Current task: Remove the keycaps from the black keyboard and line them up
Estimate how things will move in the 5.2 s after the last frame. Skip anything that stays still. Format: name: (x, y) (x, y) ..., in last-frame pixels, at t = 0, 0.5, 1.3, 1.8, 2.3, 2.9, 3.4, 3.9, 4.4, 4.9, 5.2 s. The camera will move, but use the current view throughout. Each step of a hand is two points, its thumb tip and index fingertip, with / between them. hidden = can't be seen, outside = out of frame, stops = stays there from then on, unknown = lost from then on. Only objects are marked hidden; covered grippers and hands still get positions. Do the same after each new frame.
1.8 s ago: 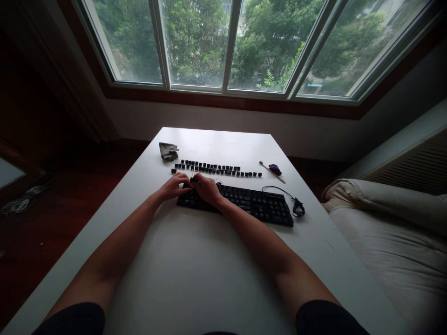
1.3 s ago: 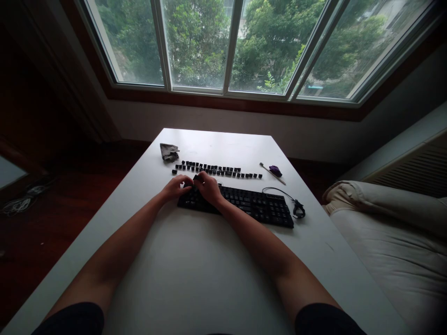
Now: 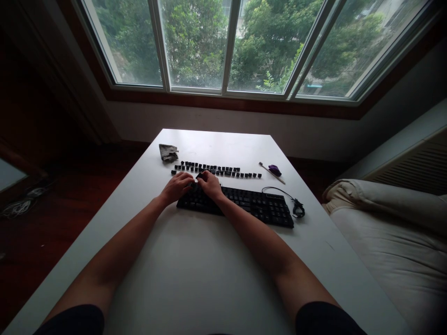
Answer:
wire keycap puller: (201, 175) (204, 173) (204, 173) (203, 172) (203, 172) (199, 174) (193, 179) (196, 181) (197, 181) (202, 174) (204, 173)
black keycap: (193, 181) (181, 174) (180, 172) (180, 172) (179, 172) hidden hidden hidden (179, 172) stops
left hand: (192, 187)/(196, 184) (181, 177)/(184, 173) (182, 174)/(183, 171) (181, 173)/(182, 171) (180, 173)/(181, 170) (190, 182)/(192, 182) (191, 185)/(192, 184) (194, 187)/(193, 184) (193, 186)/(195, 184) (193, 185)/(197, 182) (196, 185)/(199, 181)
right hand: (199, 179)/(200, 178) (203, 176)/(204, 177) (203, 176)/(203, 177) (203, 176)/(203, 177) (202, 175)/(203, 176) (198, 178)/(200, 179) (194, 187)/(195, 185) (195, 186)/(198, 186) (197, 184)/(199, 184) (201, 179)/(202, 178) (201, 178)/(203, 178)

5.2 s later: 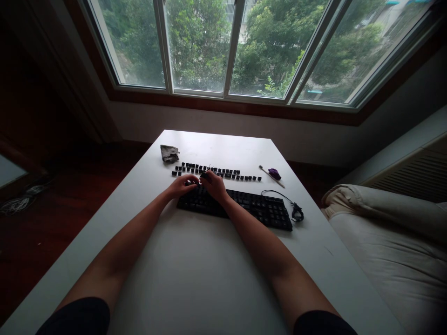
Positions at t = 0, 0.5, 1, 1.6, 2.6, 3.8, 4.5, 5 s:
black keycap: (198, 184) (197, 184) (198, 181) (199, 183) (184, 173) stops
left hand: (196, 186)/(199, 182) (198, 189)/(198, 185) (197, 186)/(199, 178) (198, 186)/(203, 183) (184, 175)/(186, 172) (184, 175)/(187, 172) (195, 183)/(197, 183) (195, 186)/(197, 185)

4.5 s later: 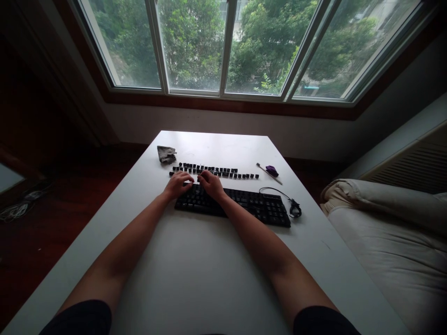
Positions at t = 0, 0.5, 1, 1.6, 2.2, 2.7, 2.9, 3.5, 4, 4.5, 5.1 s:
wire keycap puller: (201, 176) (200, 177) (194, 183) (198, 183) (205, 177) (206, 177) (208, 177) (210, 175) stops
black keycap: hidden hidden hidden hidden (199, 186) (199, 186) (200, 186) (199, 186) (187, 174) stops
left hand: (192, 183)/(194, 183) (192, 186)/(194, 185) (189, 185)/(192, 184) (189, 185)/(194, 185) (198, 191)/(199, 188) (199, 192)/(200, 188) (198, 191)/(201, 186) (199, 190)/(204, 187) (187, 176)/(190, 173) stops
right hand: (199, 177)/(200, 179) (198, 178)/(200, 181) (196, 188)/(197, 188) (199, 186)/(199, 187) (204, 181)/(204, 182) (204, 180)/(205, 182) (204, 179)/(207, 181) (206, 176)/(210, 178) stops

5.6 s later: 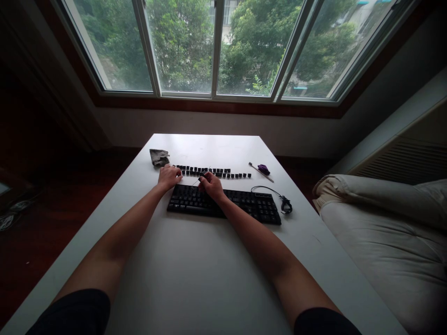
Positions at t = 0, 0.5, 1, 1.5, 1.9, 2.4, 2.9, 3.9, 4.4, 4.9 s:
wire keycap puller: (203, 175) (201, 177) (195, 182) (194, 186) (196, 186) (199, 180) (201, 179) stops
black keycap: hidden hidden hidden hidden hidden (195, 187) (194, 188) (180, 178) (184, 175) (184, 176)
left hand: (182, 177)/(181, 176) (182, 175)/(182, 176) (190, 187)/(190, 187) (190, 195)/(195, 192) (195, 194)/(196, 192) (195, 193)/(197, 185) (193, 193)/(198, 189) (182, 180)/(183, 176) stops
right hand: (201, 177)/(203, 180) (200, 178)/(201, 182) (194, 185)/(195, 187) (193, 187)/(194, 189) (195, 185)/(196, 188) (198, 181)/(198, 185) (200, 177)/(202, 183) stops

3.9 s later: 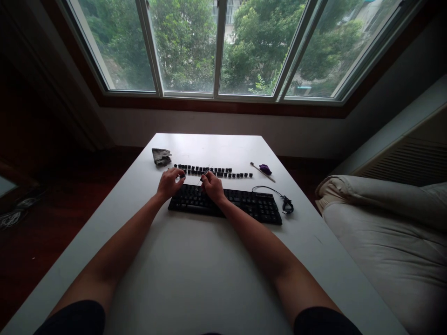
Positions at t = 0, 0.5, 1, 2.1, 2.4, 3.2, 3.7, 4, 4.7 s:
wire keycap puller: (205, 174) (206, 174) (204, 175) (202, 178) (195, 183) (200, 185) (195, 188) (191, 189) (201, 184)
left hand: (184, 179)/(185, 175) (186, 177)/(189, 174) (187, 178)/(188, 175) (195, 185)/(197, 184) (194, 187)/(195, 187) (191, 188)/(193, 187) (188, 190)/(196, 189) (189, 190)/(194, 191) (189, 195)/(197, 194)
right hand: (203, 176)/(204, 181) (203, 176)/(204, 181) (203, 176)/(204, 181) (202, 178)/(202, 183) (196, 185)/(197, 189) (200, 192)/(200, 190) (194, 193)/(193, 191) (192, 194)/(190, 191) (197, 188)/(197, 190)

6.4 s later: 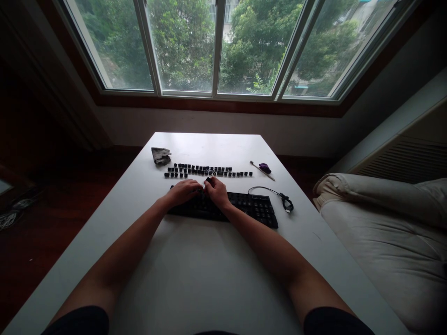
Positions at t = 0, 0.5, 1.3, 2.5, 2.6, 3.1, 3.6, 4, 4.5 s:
wire keycap puller: (209, 181) (208, 181) (209, 180) (209, 179) (209, 180) (209, 180) (209, 179) (205, 181) (197, 188)
black keycap: (200, 189) (199, 189) (193, 181) (191, 174) stops
left hand: (198, 193)/(203, 191) (196, 193)/(202, 191) (193, 183)/(195, 180) (191, 176)/(194, 175) (191, 176)/(193, 175) (191, 177)/(193, 175) (193, 178)/(194, 176) (196, 188)/(198, 188) (195, 189)/(196, 189)
right hand: (206, 182)/(206, 185) (205, 182)/(205, 185) (206, 181)/(206, 184) (206, 182)/(205, 184) (206, 182)/(205, 184) (206, 181)/(206, 184) (207, 181)/(206, 184) (201, 184)/(203, 187) (196, 194)/(197, 194)

